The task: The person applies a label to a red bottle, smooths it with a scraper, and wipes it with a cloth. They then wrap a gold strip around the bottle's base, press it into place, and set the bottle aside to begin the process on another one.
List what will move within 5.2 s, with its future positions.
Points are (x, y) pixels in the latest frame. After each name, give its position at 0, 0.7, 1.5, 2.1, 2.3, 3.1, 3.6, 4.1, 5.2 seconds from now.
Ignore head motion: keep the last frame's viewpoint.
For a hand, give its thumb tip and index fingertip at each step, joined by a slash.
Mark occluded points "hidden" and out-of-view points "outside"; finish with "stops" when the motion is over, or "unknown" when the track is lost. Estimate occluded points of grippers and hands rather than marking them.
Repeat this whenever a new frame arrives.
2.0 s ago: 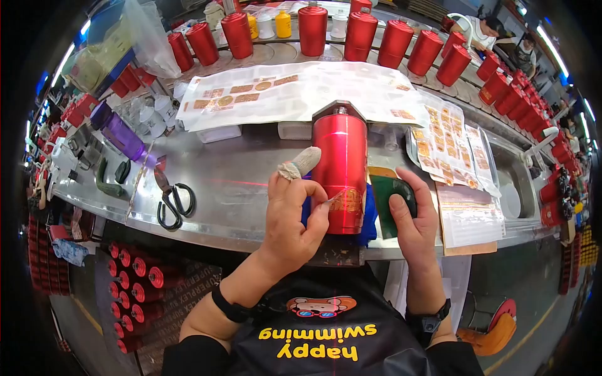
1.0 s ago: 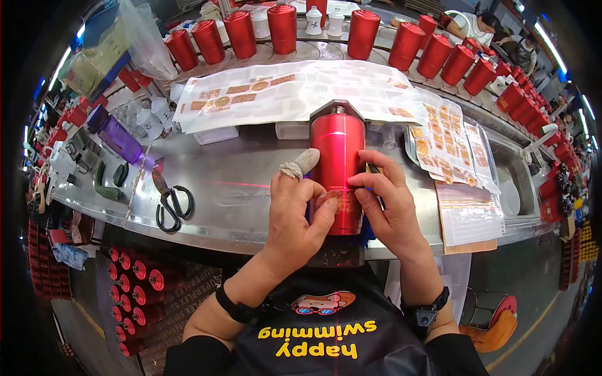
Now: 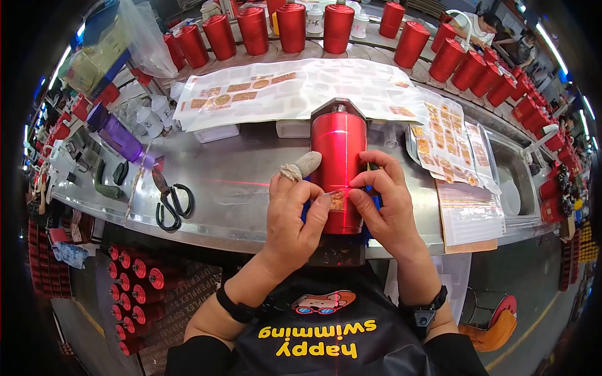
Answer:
red bottle with gold lettering: (339, 169) (333, 164) (329, 161) (328, 161) (327, 160) (319, 156) (322, 159) (324, 160) (327, 161)
gold patterned label strip: (337, 200) (330, 193) (328, 190) (327, 189) (326, 188) (319, 183) (321, 186) (323, 187) (327, 190)
left hand: (327, 199)/(320, 198) (313, 191)/(307, 192) (311, 185)/(302, 188) (310, 187)/(301, 188) (309, 186)/(300, 188) (301, 183)/(294, 186) unknown
right hand: (352, 192)/(356, 184) (347, 188)/(356, 182) (347, 183)/(350, 172) (343, 184)/(349, 159) (341, 184)/(350, 155) (333, 179)/(341, 152) (336, 181)/(344, 154) unknown

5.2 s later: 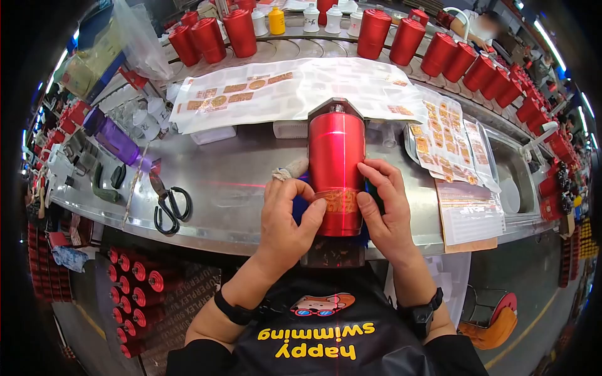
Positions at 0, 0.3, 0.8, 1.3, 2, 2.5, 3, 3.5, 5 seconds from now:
left hand: (316, 200)/(308, 198) (323, 188)/(310, 190) (302, 190)/(301, 188) (307, 196)/(304, 191) (310, 197)/(305, 193) (310, 198)/(305, 192) (309, 196)/(306, 185) (338, 242)/(317, 193) (321, 206)/(306, 165)
right hand: (360, 194)/(361, 166) (358, 195)/(360, 167) (360, 199)/(358, 175) (368, 208)/(363, 187) (372, 209)/(364, 190) (372, 208)/(365, 188) (371, 205)/(364, 185) (369, 202)/(363, 183) (368, 197)/(362, 179)

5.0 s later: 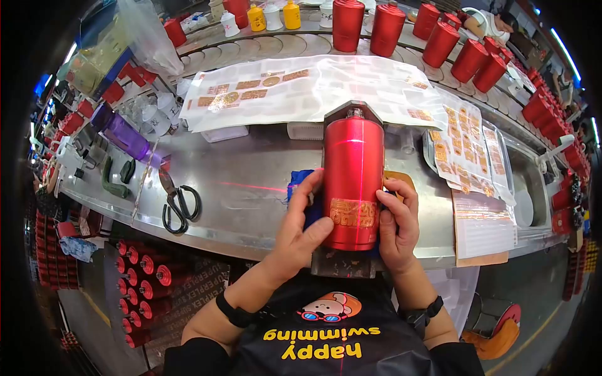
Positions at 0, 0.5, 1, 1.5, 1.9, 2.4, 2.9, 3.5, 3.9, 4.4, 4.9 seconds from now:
gold patterned label strip: (354, 213) (352, 213) (352, 213) (352, 214) (351, 211) (351, 207) (349, 205) stops
left hand: (332, 219)/(319, 172) (318, 206)/(322, 162) (313, 199)/(325, 166) (303, 207)/(314, 187) (329, 214)/(318, 203) (330, 209)/(319, 203) (329, 207)/(319, 199) (328, 207)/(320, 204) (332, 201)/(320, 204) stops
right hand: (382, 209)/(377, 192) (382, 209)/(376, 193) (382, 208)/(377, 191) (383, 208)/(377, 192) (381, 206)/(376, 189) (379, 204)/(373, 187) (377, 202)/(373, 185) (378, 200)/(372, 184) (377, 200)/(372, 183) (350, 235)/(349, 205) (353, 233)/(354, 201)

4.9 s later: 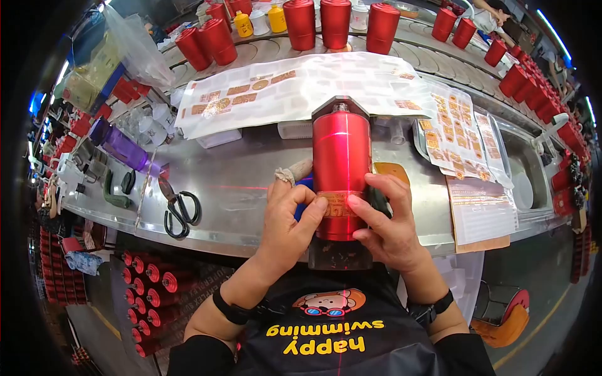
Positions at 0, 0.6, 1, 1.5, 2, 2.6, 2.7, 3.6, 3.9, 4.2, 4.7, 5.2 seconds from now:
gold patterned label strip: (340, 205) (341, 205) (341, 203) (346, 204) (345, 201) (331, 205) (338, 207) hidden hidden hidden (362, 210) (353, 204)
dark green scraper: (378, 200) (377, 201) (378, 204) (357, 249) (318, 234) (388, 211) (383, 209) (391, 212) (390, 211) (388, 205) (387, 207) (356, 233)
left hand: (322, 202)/(315, 206) (324, 203)/(315, 208) (348, 253)/(358, 221) (333, 237)/(311, 188) (334, 238)/(312, 190) (343, 242)/(314, 189) (348, 240)/(329, 189) (347, 211)/(351, 152) (331, 228)/(324, 170) (289, 236)/(271, 208) (331, 243)/(294, 189) (344, 247)/(304, 176)
right hand: (350, 234)/(348, 203) (352, 230)/(350, 203) (356, 231)/(354, 202) (359, 251)/(356, 240) (340, 242)/(329, 236) (387, 209)/(390, 196) (384, 202)/(388, 190) (392, 206)/(395, 192) (390, 212)/(394, 197) (398, 208)/(402, 182) (387, 209)/(390, 188) (366, 237)/(367, 223)

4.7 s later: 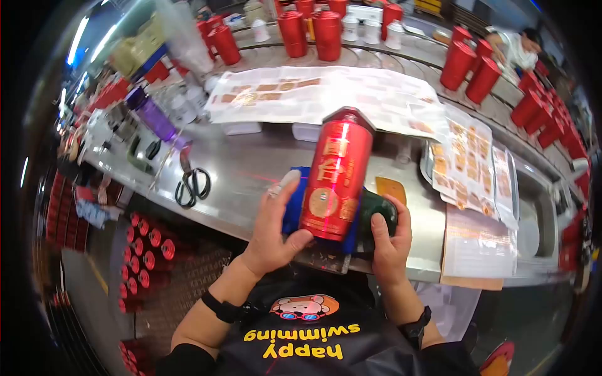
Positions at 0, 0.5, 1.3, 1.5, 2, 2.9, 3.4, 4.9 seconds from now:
red bottle with gold lettering: (336, 177) (334, 174) (335, 171) (335, 171) (335, 171) (337, 174) (347, 173) (360, 179)
gold patterned label strip: (348, 210) (342, 204) (336, 202) (336, 202) (336, 202) (337, 203) hidden hidden
dark green scraper: (376, 215) (334, 225) (372, 226) (373, 228) (374, 226) (386, 234) (384, 234) (391, 227)
left hand: (313, 233)/(292, 178) (325, 241)/(303, 169) (79, 184)/(111, 249) (43, 263)/(67, 312) (60, 243)/(76, 283) (309, 232)/(302, 182) (305, 229)/(293, 180) (264, 220)/(268, 195)
right hand: (375, 216)/(384, 198) (344, 233)/(344, 218) (367, 225)/(374, 215) (369, 228)/(376, 217) (370, 225)/(377, 214) (384, 230)/(391, 224) (382, 227)/(384, 222) (383, 224)/(393, 215)

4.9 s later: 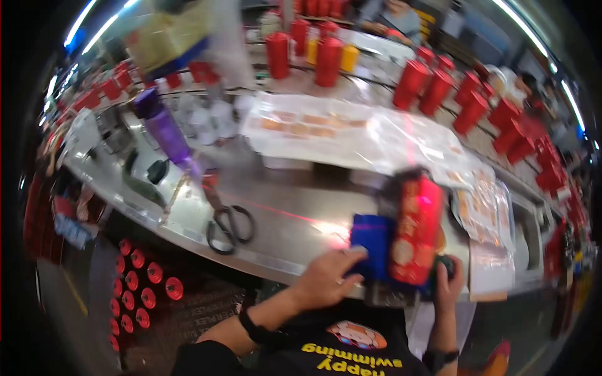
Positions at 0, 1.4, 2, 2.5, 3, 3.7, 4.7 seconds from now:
red bottle with gold lettering: (417, 228) (391, 224) (399, 227) (401, 225) (403, 225) (409, 226) (404, 226)
gold patterned label strip: hidden (411, 253) (426, 255) (435, 256) (421, 254) (431, 258) (427, 255)
dark green scraper: (444, 268) (446, 265) (446, 270) (451, 273) (453, 266) (463, 262) (452, 257)
left hand: (358, 278)/(363, 254) (409, 280)/(393, 226) (414, 285)/(417, 232) (432, 250)/(444, 233) (404, 253)/(410, 228) (414, 270)/(415, 223) (423, 248)/(412, 206)

